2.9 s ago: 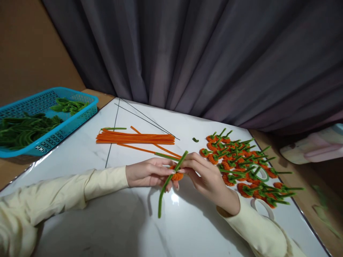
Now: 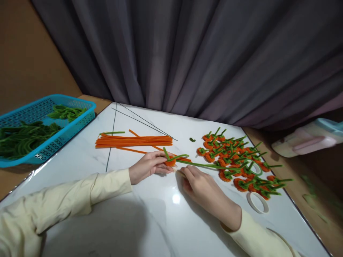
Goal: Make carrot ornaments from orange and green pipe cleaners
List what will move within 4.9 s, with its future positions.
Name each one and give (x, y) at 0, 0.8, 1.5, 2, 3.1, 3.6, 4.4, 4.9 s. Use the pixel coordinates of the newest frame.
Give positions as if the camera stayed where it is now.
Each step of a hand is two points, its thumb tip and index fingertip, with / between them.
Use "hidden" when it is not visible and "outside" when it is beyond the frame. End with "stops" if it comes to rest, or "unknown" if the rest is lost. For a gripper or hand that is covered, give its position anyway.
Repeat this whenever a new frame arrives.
orange and green pipe cleaner ornament: (170, 161) (174, 171) (174, 176) (174, 176) (173, 172) (170, 165) (174, 187) (176, 183)
wooden stick: (182, 176) (200, 190) hidden hidden (189, 181) (183, 167) (191, 172) (191, 172)
left hand: (169, 158)/(173, 157) (174, 169)/(173, 163) (178, 174)/(176, 173) (176, 169)/(178, 171) (178, 172)/(178, 174) (169, 160)/(171, 164) (176, 183)/(174, 186) (179, 182)/(169, 186)
right hand: (188, 180)/(184, 179) (183, 175)/(174, 166) (189, 194)/(174, 172) (196, 197)/(174, 170) (184, 179)/(173, 168) (187, 171)/(179, 162) (184, 188)/(176, 190) (184, 185)/(178, 189)

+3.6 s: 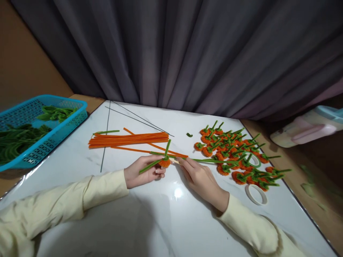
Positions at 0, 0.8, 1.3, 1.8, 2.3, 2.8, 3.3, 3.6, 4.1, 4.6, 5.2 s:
orange and green pipe cleaner ornament: (165, 161) (170, 184) (172, 180) (172, 177) (172, 173) (173, 176) (174, 175) (174, 175) (173, 175) (174, 176) (174, 179)
wooden stick: (180, 163) (187, 168) stops
left hand: (164, 157)/(166, 161) (171, 180)/(170, 183) (175, 178)/(165, 183) (177, 184)/(176, 191) (171, 178)/(177, 179) (171, 171)/(179, 179) (172, 178)/(176, 181) (172, 177)/(167, 180) (173, 178)/(171, 181) (174, 165)/(166, 176) (179, 173)/(173, 176)
right hand: (183, 167)/(176, 158) (180, 184)/(172, 187) (180, 181)/(174, 186) (181, 183)/(177, 187) (181, 175)/(178, 175) (183, 177)/(177, 176) (184, 184)/(175, 181) (182, 182)/(175, 180) (184, 178)/(177, 183) (183, 185)/(177, 181) (183, 187)/(177, 182)

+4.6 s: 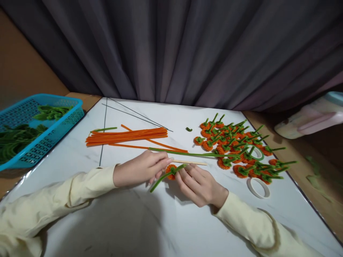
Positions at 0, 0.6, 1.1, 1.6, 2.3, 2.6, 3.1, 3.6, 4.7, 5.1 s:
orange and green pipe cleaner ornament: (172, 172) (172, 175) (174, 171) (174, 169) (173, 165) (173, 169) (178, 162) (176, 166) (172, 166) (172, 162)
left hand: (172, 160)/(163, 172) (177, 168)/(171, 172) (169, 165)/(170, 166) (174, 163)/(169, 166) (175, 152)/(168, 165) (173, 163)/(165, 167) (174, 163)/(172, 165) (171, 166)/(168, 165) (174, 155)/(166, 165) (172, 157)/(178, 155)
right hand: (181, 181)/(175, 176) (181, 183)/(175, 178) (182, 175)/(176, 171) (184, 172)/(175, 177) (179, 166)/(181, 173) (179, 166)/(179, 173) (182, 165)/(182, 171) (184, 169)/(178, 174) (179, 166)/(179, 171) (180, 162)/(177, 162)

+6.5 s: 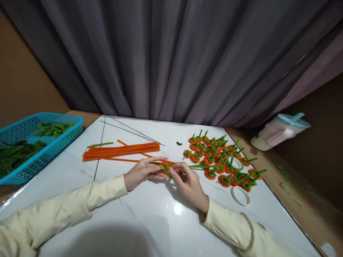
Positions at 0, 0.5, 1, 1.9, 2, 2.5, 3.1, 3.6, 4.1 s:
orange and green pipe cleaner ornament: (165, 168) (162, 172) (161, 171) (161, 176) (162, 178) (162, 181) (155, 167) (153, 164) (157, 163)
wooden stick: (180, 176) (180, 176) (180, 176) (180, 176) (180, 176) (180, 176) (180, 175) (175, 186) (180, 191)
left hand: (164, 167)/(167, 159) (165, 166)/(163, 166) (166, 176)/(165, 170) (166, 181)/(165, 176) (167, 184)/(165, 178) (169, 189)/(163, 184) (154, 171)/(157, 165) (152, 167)/(156, 163) (155, 169)/(158, 165)
right hand: (172, 171)/(171, 171) (171, 177)/(167, 180) (173, 176)/(168, 178) (171, 182)/(165, 179) (171, 181)/(165, 180) (169, 181)/(168, 184) (172, 175)/(170, 176) (178, 186)/(174, 188) (168, 173)/(161, 166)

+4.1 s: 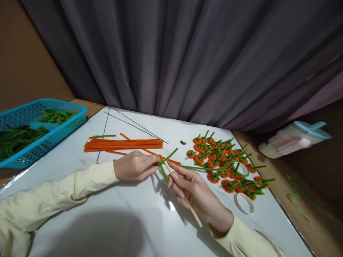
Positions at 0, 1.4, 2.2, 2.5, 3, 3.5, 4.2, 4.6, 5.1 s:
orange and green pipe cleaner ornament: (160, 161) (163, 168) (160, 171) (160, 171) (162, 170) (163, 172) (164, 168) (162, 158) (165, 171)
wooden stick: (183, 193) (183, 208) (187, 203) (186, 203) hidden hidden (186, 191) (184, 196) (177, 195)
left hand: (158, 167)/(160, 163) (158, 178)/(165, 176) (160, 176)/(162, 172) (162, 178)/(162, 174) (166, 170)/(163, 168) (167, 172)/(164, 168) (168, 169)/(167, 163) (161, 159)/(163, 158) (163, 168)/(166, 171)
right hand: (172, 173)/(164, 164) (166, 183)/(156, 176) (170, 179)/(162, 166) (168, 183)/(161, 168) (177, 190)/(164, 166) (179, 193)/(164, 167) (171, 177)/(164, 164) (174, 173)/(176, 158) (177, 177)/(170, 172)

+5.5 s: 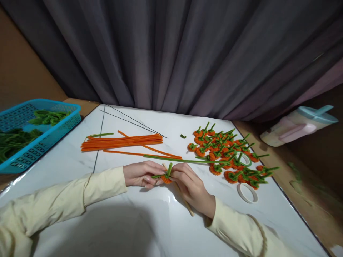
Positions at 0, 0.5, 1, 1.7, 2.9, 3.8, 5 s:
left hand: (166, 173)/(167, 178) (173, 177)/(163, 180) (174, 182)/(169, 191) (168, 177)/(172, 178) (166, 173)/(170, 172) (170, 175)/(167, 172) (164, 172)/(159, 180)
right hand: (178, 179)/(168, 178) (178, 183)/(169, 182) (179, 187)/(170, 183) (177, 184)/(169, 179) (177, 183)/(171, 176) (183, 181)/(174, 183) (172, 177)/(170, 184)

